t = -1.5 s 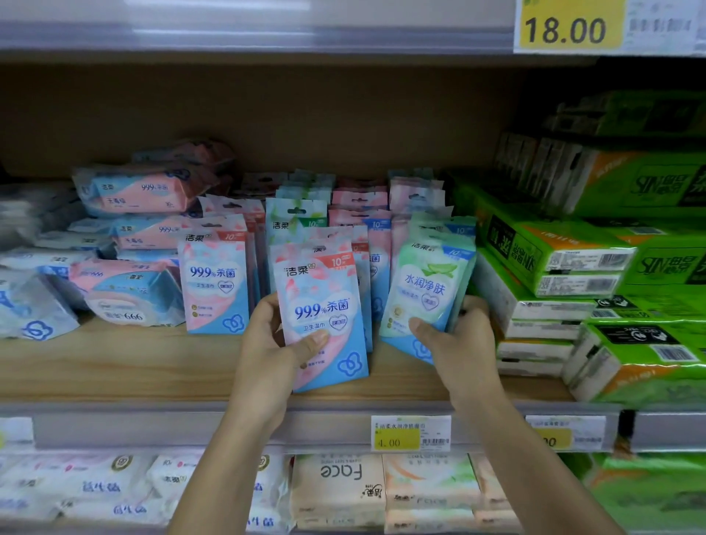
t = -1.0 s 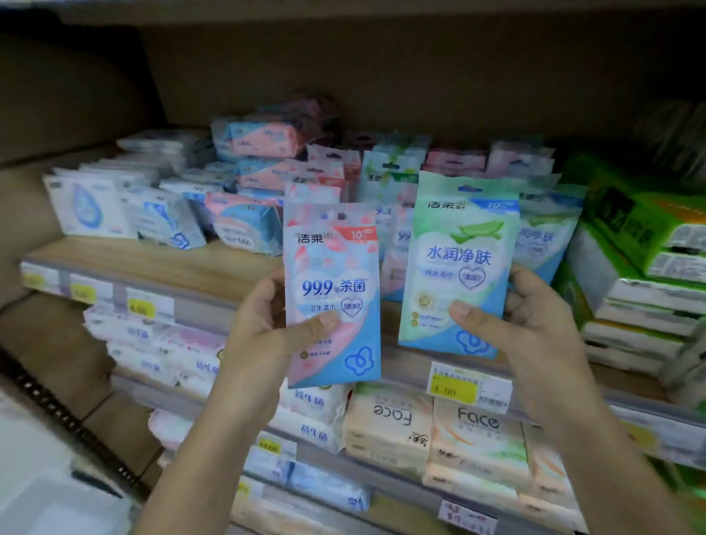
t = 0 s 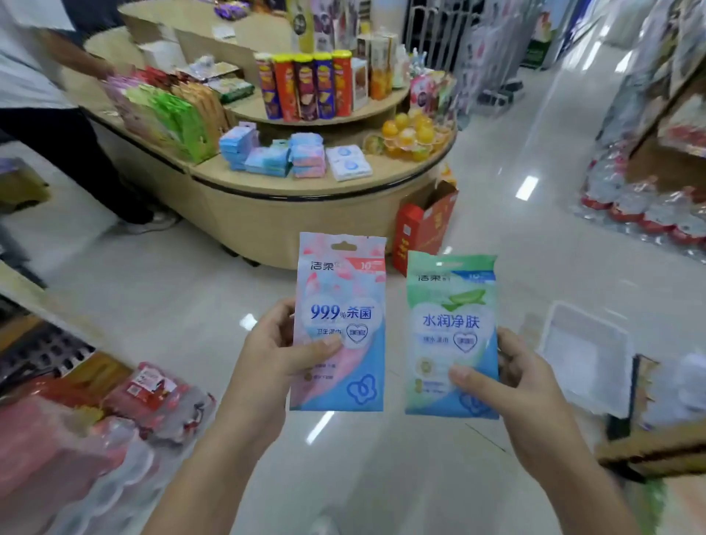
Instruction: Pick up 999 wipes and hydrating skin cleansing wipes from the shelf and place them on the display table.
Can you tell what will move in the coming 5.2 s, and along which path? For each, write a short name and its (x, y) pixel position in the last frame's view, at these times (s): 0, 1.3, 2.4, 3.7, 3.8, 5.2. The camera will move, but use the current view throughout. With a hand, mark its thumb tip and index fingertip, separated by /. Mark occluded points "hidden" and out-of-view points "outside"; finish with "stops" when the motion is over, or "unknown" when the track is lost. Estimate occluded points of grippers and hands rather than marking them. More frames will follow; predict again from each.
pink and blue 99.9% wipes pack: (340, 323) (207, 134) (244, 143) (245, 129) stops
green hydrating wipes pack: (451, 335) (255, 136) (281, 151) stops
left hand: (331, 342)/(324, 305) (199, 124)/(197, 120) (237, 132)/(235, 128) (272, 166)/(279, 173) (273, 182)/(281, 190) outside
right hand: (437, 382)/(448, 338) (249, 137)/(255, 134) (280, 148)/(289, 149) (232, 221)/(236, 233) (218, 240)/(222, 253) outside

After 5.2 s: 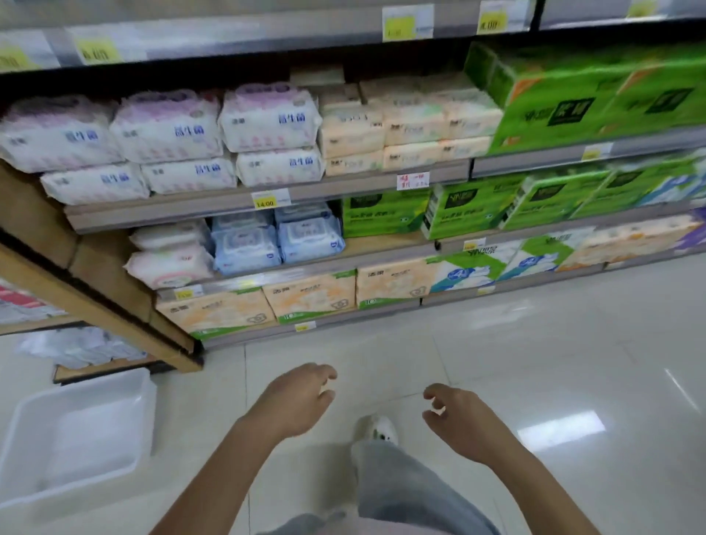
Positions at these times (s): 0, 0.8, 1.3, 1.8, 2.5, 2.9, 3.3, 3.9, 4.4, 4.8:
pink and blue 99.9% wipes pack: hidden outside outside outside outside outside (203, 100) hidden hidden hidden
green hydrating wipes pack: hidden outside outside outside outside outside (248, 37) hidden hidden hidden
left hand: (339, 383)/(345, 368) outside outside outside outside outside (244, 143)/(175, 144) unknown
right hand: (423, 394)/(421, 377) outside outside outside outside outside (281, 65)/(252, 46) unknown

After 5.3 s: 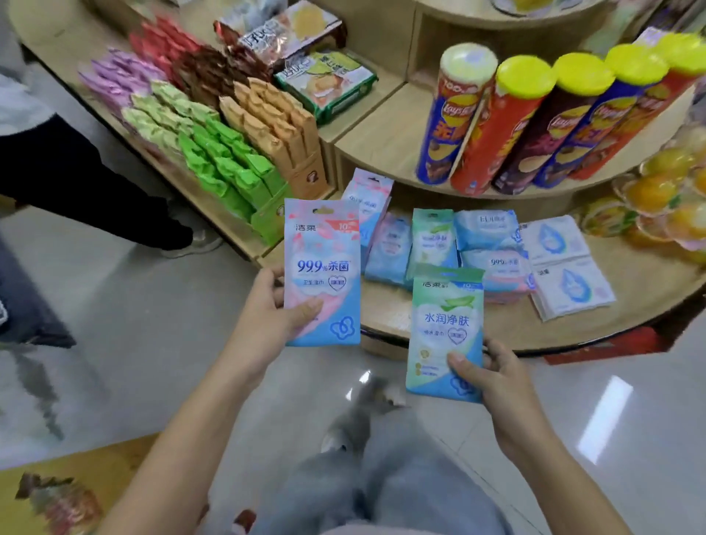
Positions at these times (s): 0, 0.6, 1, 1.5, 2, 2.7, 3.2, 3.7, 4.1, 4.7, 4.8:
pink and blue 99.9% wipes pack: (367, 196) (367, 196) (367, 196) (366, 208) (369, 211) (434, 216) (548, 519) outside hidden hidden hidden
pink and blue 99.9% wipes pack: (322, 272) (350, 189) (359, 183) (328, 176) (310, 178) (371, 172) (592, 351) hidden hidden hidden hidden
green hydrating wipes pack: (446, 333) (433, 237) (433, 241) (433, 231) (433, 231) (433, 231) (433, 231) hidden hidden hidden hidden
left hand: (319, 305)/(305, 276) (342, 224)/(333, 206) (347, 216)/(341, 198) (322, 209)/(314, 193) (303, 211)/(298, 196) (357, 208)/(361, 187) (530, 361)/(564, 330) outside unknown
right hand: (448, 357)/(454, 336) (437, 249)/(443, 244) (444, 250)/(465, 245) (350, 212)/(374, 221) (359, 217)/(377, 227) (427, 241)/(445, 231) (510, 517)/(540, 530) outside unknown

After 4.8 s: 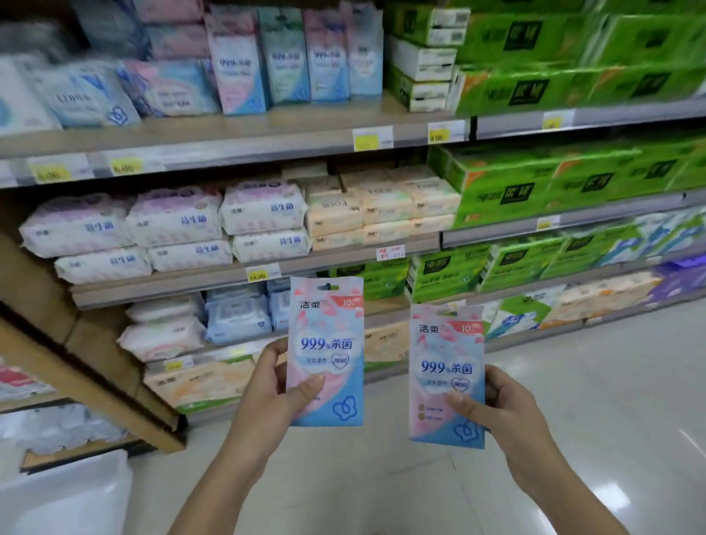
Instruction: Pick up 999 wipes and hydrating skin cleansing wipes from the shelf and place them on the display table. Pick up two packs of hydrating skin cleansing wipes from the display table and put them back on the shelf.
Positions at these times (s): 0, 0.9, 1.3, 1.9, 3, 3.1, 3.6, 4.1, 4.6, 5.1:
pink and blue 99.9% wipes pack: (447, 375) (373, 42) (357, 40) (340, 59) (328, 59) (328, 59) hidden hidden hidden hidden
pink and blue 99.9% wipes pack: (327, 352) (327, 66) (323, 34) (315, 28) (317, 14) (317, 14) hidden hidden hidden hidden
left hand: (319, 379)/(306, 350) (328, 102)/(317, 79) (336, 57)/(323, 50) (330, 81)/(311, 58) (302, 90)/(300, 86) (302, 118)/(298, 119) (265, 384)/(261, 382) outside unknown
right hand: (444, 403)/(451, 378) (375, 65)/(373, 70) (360, 60)/(360, 55) (341, 76)/(350, 57) (335, 85)/(335, 86) (325, 104)/(323, 107) (303, 334)/(295, 340) outside outside unknown

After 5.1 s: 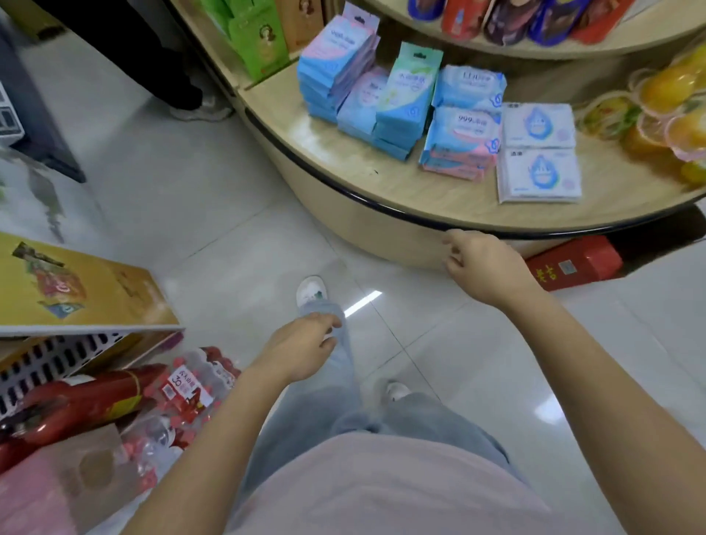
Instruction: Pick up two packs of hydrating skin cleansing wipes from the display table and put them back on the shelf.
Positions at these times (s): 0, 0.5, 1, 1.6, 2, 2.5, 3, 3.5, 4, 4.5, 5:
green hydrating wipes pack: hidden hidden hidden hidden hidden (395, 96) (385, 95) (414, 83) (530, 418) outside hidden
green hydrating wipes pack: (408, 88) (408, 88) (411, 102) (411, 108) (411, 117) (426, 109) (429, 100) (435, 161) (415, 467) outside outside
left hand: (331, 325)/(339, 312) (321, 100)/(328, 101) (389, 98)/(390, 99) (388, 95)/(388, 103) (387, 98)/(389, 106) (392, 114)/(382, 103) (372, 103)/(374, 87) (392, 88)/(408, 66) (512, 397)/(545, 405) outside unknown
right hand: (448, 249)/(442, 232) (404, 130)/(416, 122) (395, 97)/(433, 98) (402, 96)/(431, 107) (408, 108)/(426, 116) (421, 104)/(437, 101) (420, 95)/(439, 87) (411, 154)/(436, 159) (402, 466)/(415, 497) outside outside

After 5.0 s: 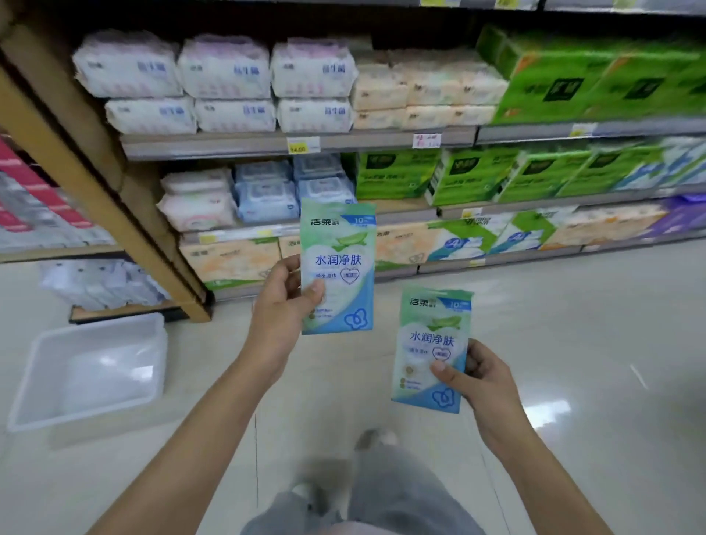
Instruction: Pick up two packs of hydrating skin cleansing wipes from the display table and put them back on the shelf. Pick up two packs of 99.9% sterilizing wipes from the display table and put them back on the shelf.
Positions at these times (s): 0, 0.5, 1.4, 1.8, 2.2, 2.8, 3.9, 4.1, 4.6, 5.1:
green hydrating wipes pack: (338, 268) (382, 79) outside outside hidden hidden hidden hidden hidden hidden
green hydrating wipes pack: (431, 349) (455, 88) outside outside outside outside hidden hidden hidden hidden
left hand: (325, 276)/(320, 258) (371, 90)/(369, 74) outside outside outside outside (309, 301)/(299, 300) (382, 449)/(366, 449) outside unknown
right hand: (429, 362)/(438, 345) (456, 99)/(459, 91) outside outside outside outside (313, 256)/(297, 268) (323, 398)/(311, 419) outside unknown

